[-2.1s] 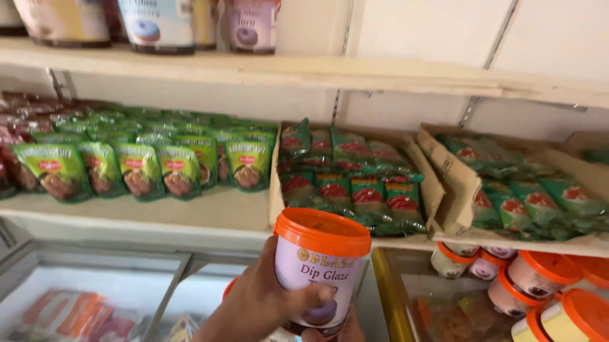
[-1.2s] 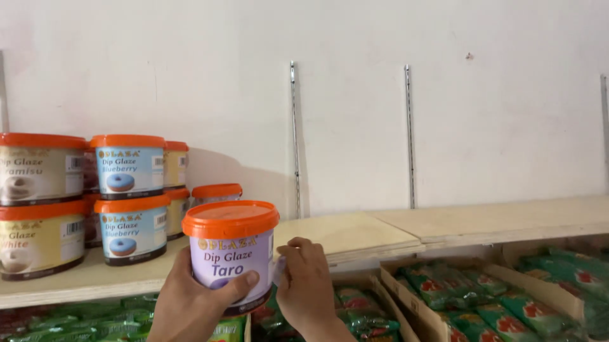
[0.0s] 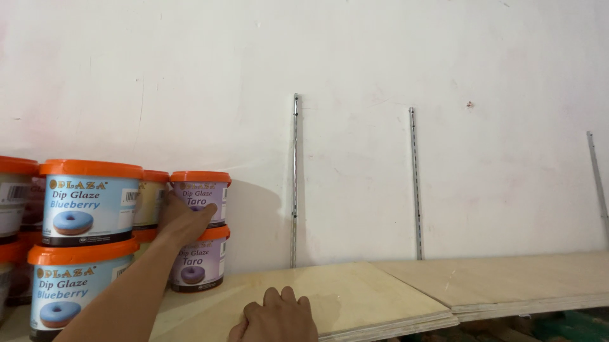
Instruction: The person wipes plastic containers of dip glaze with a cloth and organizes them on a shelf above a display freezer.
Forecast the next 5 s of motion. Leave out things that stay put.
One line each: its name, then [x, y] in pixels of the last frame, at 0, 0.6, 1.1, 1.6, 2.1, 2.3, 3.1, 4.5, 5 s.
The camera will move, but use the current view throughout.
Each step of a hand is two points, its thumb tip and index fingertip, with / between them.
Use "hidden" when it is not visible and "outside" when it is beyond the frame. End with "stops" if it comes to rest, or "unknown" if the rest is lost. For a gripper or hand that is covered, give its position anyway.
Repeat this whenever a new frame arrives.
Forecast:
purple taro dip glaze tub with orange lid: [201, 199] [202, 199] [202, 202] [202, 203] [195, 219] stops
left hand: [216, 207]/[171, 193] [224, 225]/[169, 189] [229, 238]/[168, 198] [231, 238]/[170, 192] [238, 301]/[208, 305] outside outside outside outside
right hand: [243, 328]/[255, 327] [247, 322]/[257, 322] [248, 323]/[258, 321] [252, 320]/[260, 320] [248, 321]/[259, 329] [245, 337]/[251, 337] outside outside outside

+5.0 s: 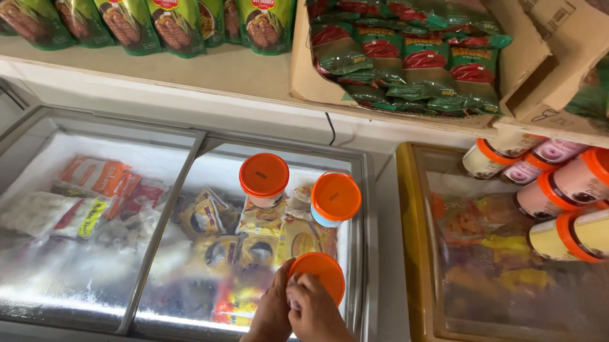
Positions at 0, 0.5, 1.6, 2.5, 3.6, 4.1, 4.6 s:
blue blueberry dip glaze tub with orange lid: [317, 283] [318, 281] [313, 287] [336, 248] outside outside outside
small pale pink cloth: [294, 302] hidden [341, 280] [364, 270] hidden hidden hidden
left hand: [311, 301]/[289, 257] [312, 312]/[295, 260] [327, 276]/[303, 262] [352, 253]/[329, 213] unknown
right hand: [300, 299]/[296, 288] [303, 281]/[301, 271] [346, 286]/[343, 272] [379, 264]/[360, 246] outside outside outside

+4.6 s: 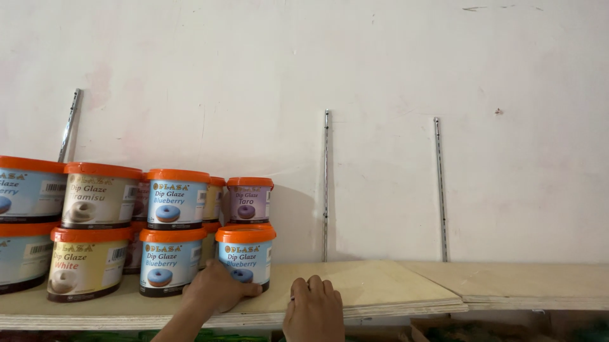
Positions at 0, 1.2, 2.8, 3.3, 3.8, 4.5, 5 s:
left hand: [261, 292]/[214, 270] [262, 289]/[224, 280] outside unknown
right hand: [295, 304]/[296, 292] [295, 303]/[297, 293] outside outside outside outside outside

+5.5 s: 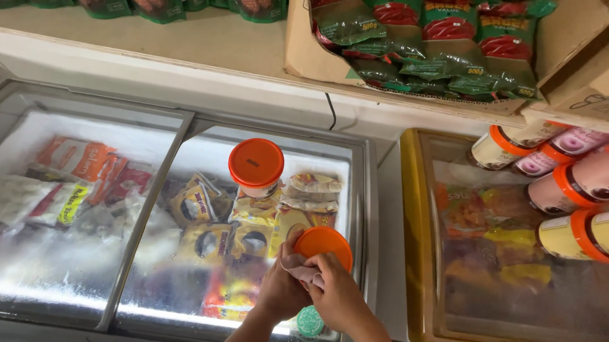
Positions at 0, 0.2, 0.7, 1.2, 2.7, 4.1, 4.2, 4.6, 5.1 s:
blue blueberry dip glaze tub with orange lid: [322, 256] [320, 256] [319, 255] [319, 254] [318, 254] [320, 258] [319, 269] [324, 292] [350, 290]
small pale pink cloth: [303, 270] [304, 270] [303, 267] [304, 267] [285, 248] [329, 259] [344, 260] [353, 278] [371, 317]
left hand: [322, 283]/[311, 246] [323, 286]/[302, 238] [319, 282]/[298, 237] [320, 281]/[296, 234] [314, 282]/[303, 239] [330, 276]/[327, 260] [333, 281]/[333, 266] [344, 286]/[327, 276] [368, 295]/[353, 265]
right hand: [306, 279]/[310, 266] [302, 281]/[307, 266] [300, 281]/[306, 264] [301, 279]/[308, 263] [297, 254]/[297, 240] [325, 268]/[345, 240] [345, 261]/[351, 242] [353, 283]/[351, 263] [353, 307]/[345, 293]

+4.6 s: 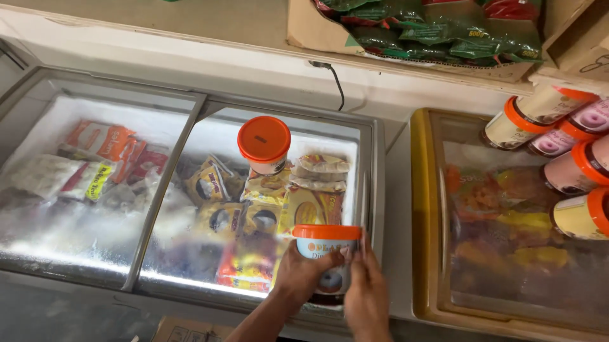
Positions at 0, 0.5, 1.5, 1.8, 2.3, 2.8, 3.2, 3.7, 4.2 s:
blue blueberry dip glaze tub with orange lid: [325, 262] [348, 259] outside outside hidden hidden hidden hidden hidden
small pale pink cloth: [356, 251] [376, 289] [335, 111] outside outside outside outside outside outside
left hand: [344, 257]/[330, 249] [364, 263]/[353, 237] outside unknown
right hand: [355, 254]/[354, 236] [359, 279]/[351, 266] unknown

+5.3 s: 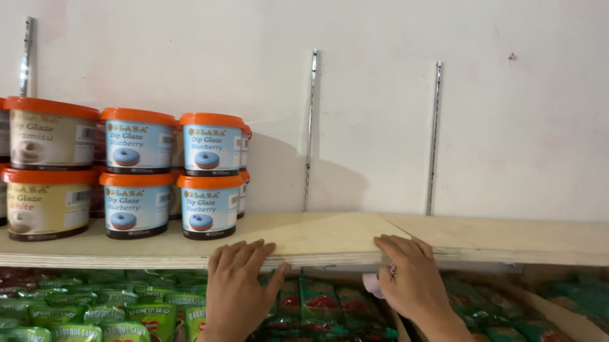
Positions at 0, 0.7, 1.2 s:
small pale pink cloth: [375, 283] [389, 318] hidden
left hand: [285, 268]/[271, 245] [286, 278]/[270, 248] [285, 283]/[274, 245]
right hand: [387, 268]/[378, 243] [392, 295]/[391, 239] [396, 296]/[398, 241]

